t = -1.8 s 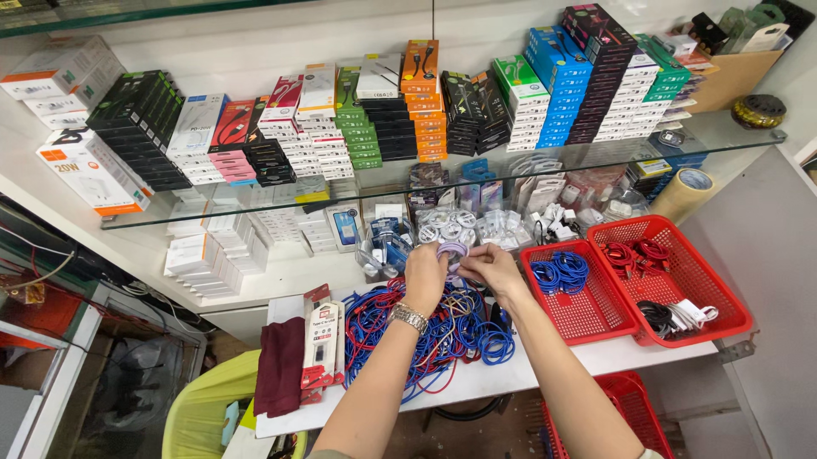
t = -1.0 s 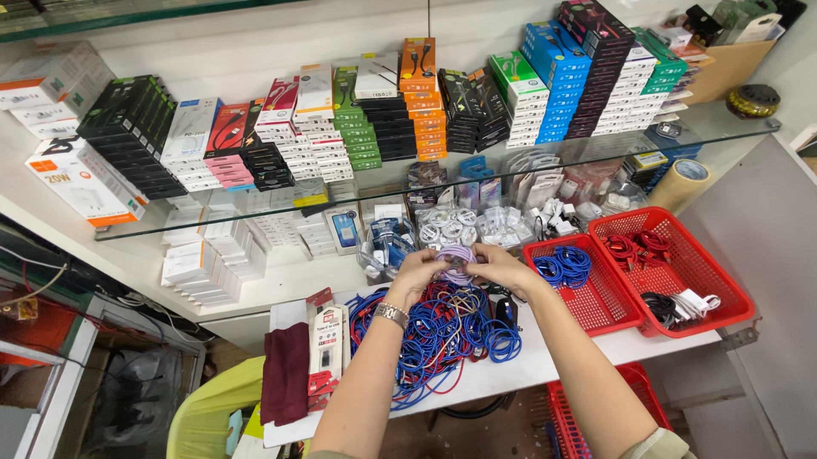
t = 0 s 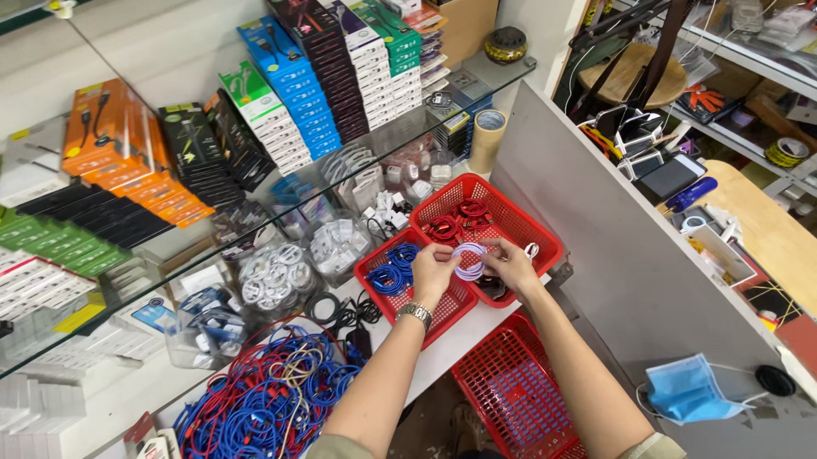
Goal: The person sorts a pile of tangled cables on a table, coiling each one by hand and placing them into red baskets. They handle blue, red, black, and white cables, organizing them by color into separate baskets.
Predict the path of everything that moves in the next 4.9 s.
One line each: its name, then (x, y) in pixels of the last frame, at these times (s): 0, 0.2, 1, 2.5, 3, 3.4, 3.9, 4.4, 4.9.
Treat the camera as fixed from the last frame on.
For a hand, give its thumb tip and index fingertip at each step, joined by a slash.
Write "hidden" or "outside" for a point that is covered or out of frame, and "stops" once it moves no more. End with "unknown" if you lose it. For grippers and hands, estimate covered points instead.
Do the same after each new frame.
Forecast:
coiled lavender cable: (468, 261) (490, 257) (504, 279) stops
beige braided cable: (292, 375) (292, 375) (292, 375) (314, 375) (253, 347) (231, 296) (258, 340) (280, 321) (290, 317)
left hand: (459, 257)/(450, 251) (481, 255)/(476, 246) (486, 271)/(487, 266) (244, 335)/(251, 329) (257, 342)/(271, 337) (234, 323)/(235, 316) (251, 325)/(249, 304) (229, 333)/(230, 312) (289, 310)/(302, 302)
right hand: (483, 256)/(480, 244) (501, 256)/(499, 248) (511, 272)/(509, 263) (320, 361)/(335, 347) (259, 270)/(264, 278) (261, 257)/(262, 264) (256, 265)/(248, 274) (310, 242)/(309, 252) (270, 267)/(243, 260)

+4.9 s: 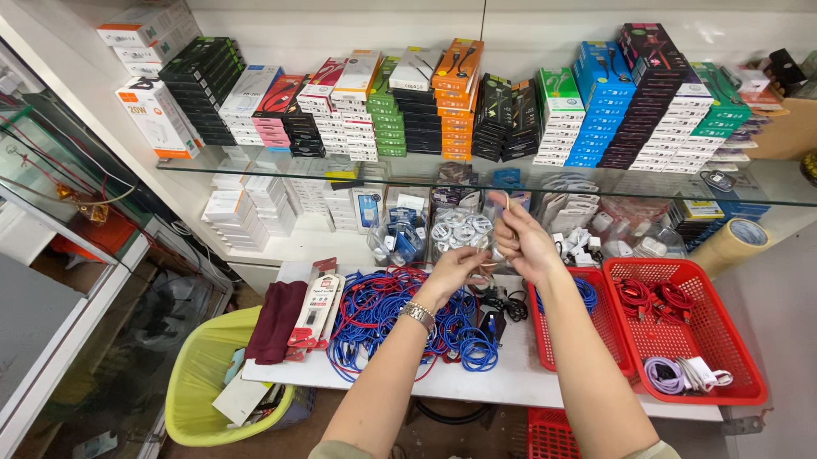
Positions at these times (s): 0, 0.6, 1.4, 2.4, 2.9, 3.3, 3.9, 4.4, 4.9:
beige braided cable: (493, 255) (470, 256) (464, 253) (491, 267) (462, 254) (464, 261) (472, 294) (462, 304) (432, 324)
left hand: (486, 253)/(492, 255) (456, 259)/(458, 255) (383, 230)/(382, 219) (385, 218)/(393, 226) (448, 219)/(464, 237) (433, 206)/(443, 215) (470, 230)/(470, 248) (409, 220)/(420, 223) (419, 215)/(430, 222)
right hand: (506, 212)/(491, 196) (484, 233)/(482, 228) (569, 248)/(563, 252) (550, 237)/(549, 245) (480, 241)/(469, 252) (481, 246)/(473, 253) (480, 259)/(478, 231) (459, 249)/(451, 257) (421, 283)/(412, 299)

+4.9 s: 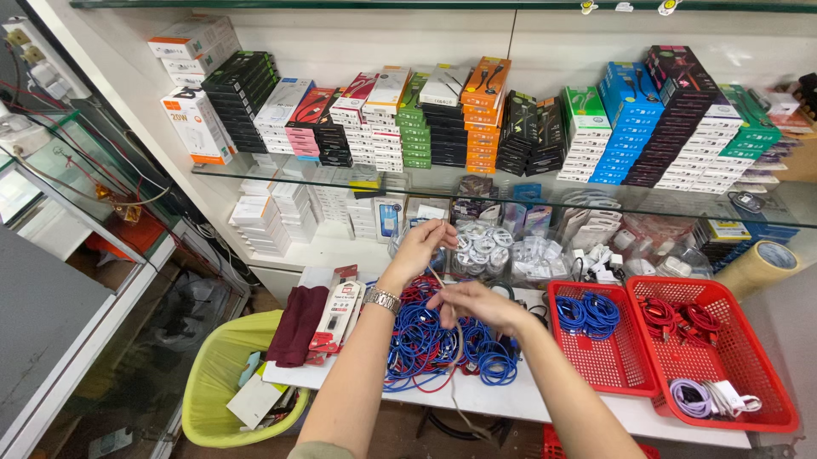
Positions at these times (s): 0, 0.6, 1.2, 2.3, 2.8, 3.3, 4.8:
beige braided cable: (456, 334) (470, 303) (490, 265) (471, 254) (482, 240) (475, 265) (476, 271)
left hand: (445, 226)/(455, 234) (464, 227)/(474, 235) (486, 238)/(501, 252) (478, 240)/(476, 252) (485, 219)/(495, 227) (476, 248)/(474, 265) (466, 266)/(473, 263)
right hand: (444, 293)/(434, 309) (467, 290)/(461, 296) (509, 260)/(501, 265) (493, 268)/(488, 269) (471, 285)/(465, 293) (491, 260)/(492, 259) (497, 269)/(487, 255)

